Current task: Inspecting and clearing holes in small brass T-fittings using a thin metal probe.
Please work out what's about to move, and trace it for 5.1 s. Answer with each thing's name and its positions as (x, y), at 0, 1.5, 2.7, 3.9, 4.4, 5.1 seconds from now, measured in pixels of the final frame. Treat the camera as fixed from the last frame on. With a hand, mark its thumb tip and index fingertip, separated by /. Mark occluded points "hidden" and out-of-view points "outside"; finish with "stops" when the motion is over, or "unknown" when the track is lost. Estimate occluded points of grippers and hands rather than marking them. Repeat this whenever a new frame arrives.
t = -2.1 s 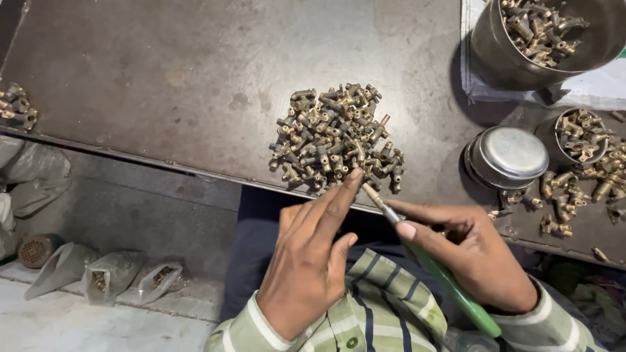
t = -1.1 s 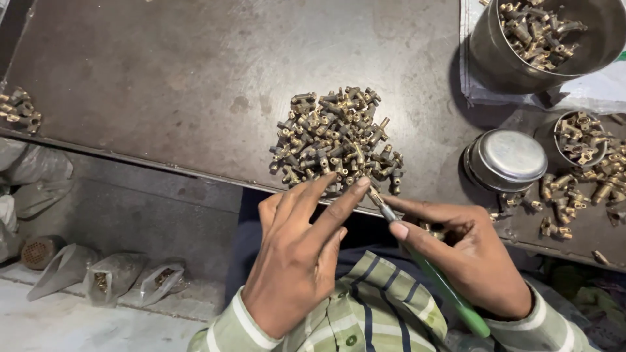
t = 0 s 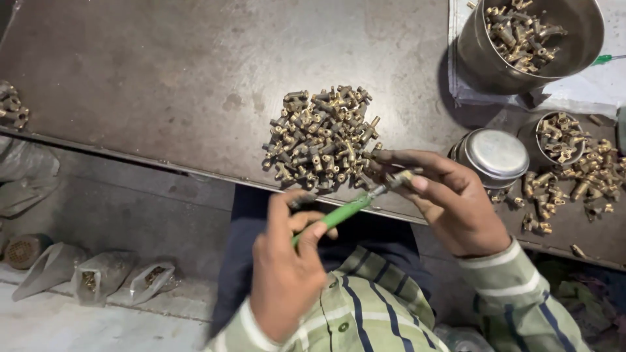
green-handled metal probe: (340, 214) (344, 224) (344, 226) (335, 205) (346, 206) (324, 235)
brass T-fitting: (399, 180) (410, 169) (447, 138) hidden hidden hidden
brass T-fitting: hidden hidden hidden (383, 173) (401, 173) (367, 203)
left hand: (312, 222)/(306, 192) (328, 228)/(321, 201) (327, 237)/(320, 203) (321, 217)/(315, 182) (332, 215)/(320, 187) (316, 241)/(302, 211)
right hand: (416, 173)/(396, 156) (423, 165)/(406, 161) (462, 147)/(445, 148) (381, 166)/(387, 157) (424, 170)/(403, 160) (374, 187)/(356, 172)

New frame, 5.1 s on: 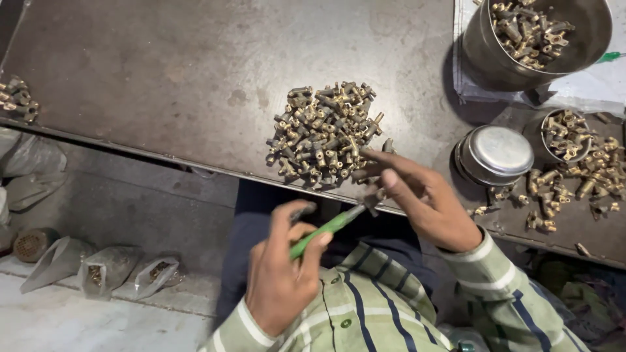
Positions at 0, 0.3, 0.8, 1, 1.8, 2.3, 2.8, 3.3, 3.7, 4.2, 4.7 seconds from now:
green-handled metal probe: (329, 228) (314, 219) (346, 221) (318, 225) (368, 207) (446, 245) (446, 250) (429, 227) (345, 193) (360, 203) (350, 201)
brass T-fitting: (372, 197) (345, 193) (381, 188) (352, 199) hidden hidden hidden hidden (413, 163) (428, 166) (406, 165)
left hand: (321, 234)/(307, 204) (306, 229)/(293, 205) (337, 228)/(321, 194) (312, 230)/(300, 200) (365, 200)/(354, 173) (365, 223)/(370, 153) (329, 215)/(389, 161) (362, 206)/(362, 142) (331, 199)/(318, 168) (340, 207)/(335, 175) (333, 210)/(325, 176)
right hand: (379, 181)/(361, 165) (386, 166)/(378, 157) (383, 171)/(369, 153) (397, 168)/(377, 158) (416, 173)/(393, 167) (420, 203)/(403, 179) (417, 209)/(398, 186) (416, 186)/(397, 174) (435, 156)/(413, 146) (440, 165)/(424, 139) (429, 161)/(410, 152)

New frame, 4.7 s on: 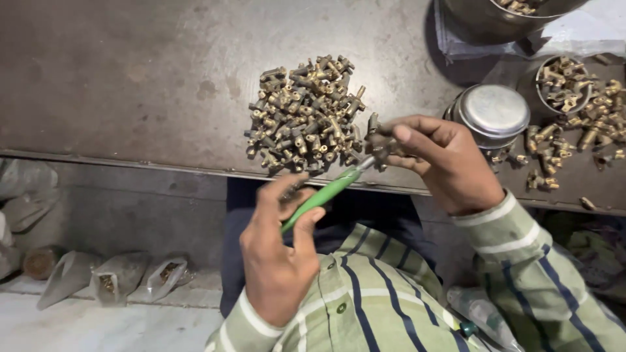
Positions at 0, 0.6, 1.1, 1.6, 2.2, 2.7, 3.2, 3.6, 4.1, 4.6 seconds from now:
green-handled metal probe: (325, 195) (346, 183) (354, 189) (353, 197) (343, 190) (324, 194) (342, 166) (352, 189) (317, 216) (288, 231)
brass T-fitting: (383, 146) (398, 145) (396, 147) (408, 140) (393, 152) (361, 186) hidden hidden hidden hidden
brass T-fitting: hidden hidden hidden hidden hidden (378, 158) (388, 155) (397, 157) (359, 185) (321, 198)
left hand: (308, 206)/(293, 172) (316, 205)/(316, 186) (346, 210)/(334, 176) (341, 206)/(334, 174) (327, 205)/(320, 181) (312, 190)/(308, 150) (330, 178)/(321, 138) (337, 208)/(340, 168) (303, 236)/(305, 192) (284, 240)/(273, 216)
right hand: (406, 138)/(387, 131) (421, 129)/(401, 126) (411, 145)/(398, 129) (427, 133)/(413, 129) (415, 138)/(394, 136) (429, 131)/(416, 126) (383, 166)/(389, 144) (398, 170)/(393, 142) (378, 193)/(350, 168) (365, 181)/(351, 147)

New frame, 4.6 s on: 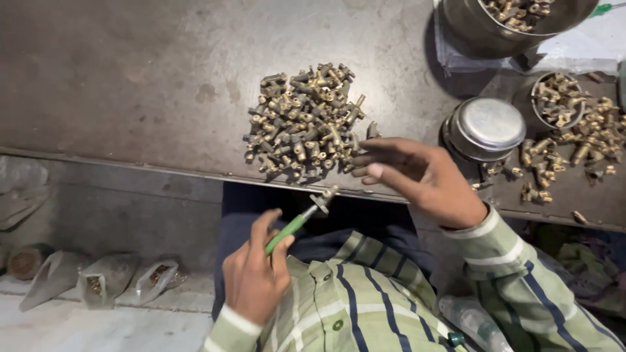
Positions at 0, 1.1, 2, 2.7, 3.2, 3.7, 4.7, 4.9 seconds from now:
green-handled metal probe: (290, 230) (423, 215) (433, 242) (327, 183) (340, 194) (335, 205) (329, 204) (336, 201)
brass T-fitting: (325, 198) hidden hidden (390, 169) (412, 151) (401, 162) (381, 156) (388, 149)
left hand: (286, 239)/(276, 215) (354, 217)/(331, 151) (296, 202)/(359, 151) (317, 199)/(298, 166) (319, 204)/(312, 169) (312, 211)/(300, 173) (309, 209)/(302, 179) (323, 210)/(318, 182)
right hand: (370, 182)/(356, 148) (403, 174)/(386, 159) (397, 197)/(375, 172) (395, 155)/(379, 142) (422, 146)/(399, 124) (419, 156)/(399, 133) (396, 150)/(385, 142) (406, 142)/(391, 134)

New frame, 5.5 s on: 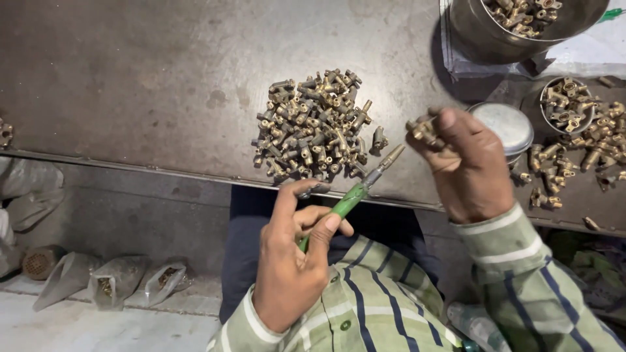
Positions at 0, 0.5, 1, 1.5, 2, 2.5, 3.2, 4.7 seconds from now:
green-handled metal probe: (341, 208) (332, 193) (348, 225) (331, 212) (327, 205) (304, 205) (345, 200) (423, 231)
brass T-fitting: (425, 128) (387, 163) (441, 131) (396, 172) (439, 124) hidden hidden hidden
brass T-fitting: (379, 141) (379, 141) (379, 141) (379, 141) (379, 141) (376, 140) (390, 156) hidden
left hand: (333, 213)/(320, 181) (315, 217)/(321, 188) (332, 218)/(339, 193) (320, 222)/(311, 186) (318, 215)/(302, 171) (299, 215)/(278, 178) (334, 217)/(330, 175) (349, 233)/(322, 158)
right hand: (437, 125)/(421, 126) (408, 148)/(390, 148) (477, 125)/(450, 125) (437, 153)/(399, 160) (458, 119)/(452, 113) (389, 151)/(383, 136) (387, 173)/(386, 157) (399, 193)/(383, 171)

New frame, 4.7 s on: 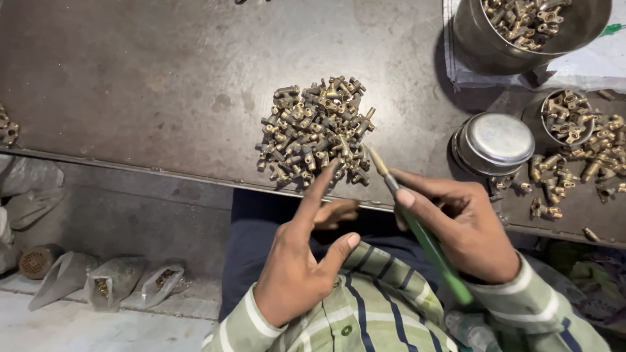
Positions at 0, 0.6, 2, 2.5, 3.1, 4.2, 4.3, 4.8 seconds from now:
green-handled metal probe: (426, 239) (434, 249) (347, 211) (337, 207) (353, 209) (347, 220) stops
brass T-fitting: hidden hidden (416, 168) (400, 167) (398, 161) (403, 173) (457, 128) (404, 182)
left hand: (353, 238)/(328, 163) (296, 214)/(355, 160) (322, 220)/(318, 188) (313, 217)/(310, 186) (337, 219)/(332, 197) (326, 225)/(317, 193) (328, 229)/(321, 195) (330, 229)/(318, 194)
right hand: (403, 199)/(387, 177) (408, 205)/(382, 185) (423, 164)/(404, 140) (414, 164)/(398, 150) (414, 160)/(401, 148) (430, 166)/(416, 155) (478, 135)/(459, 127) (455, 164)/(408, 163)

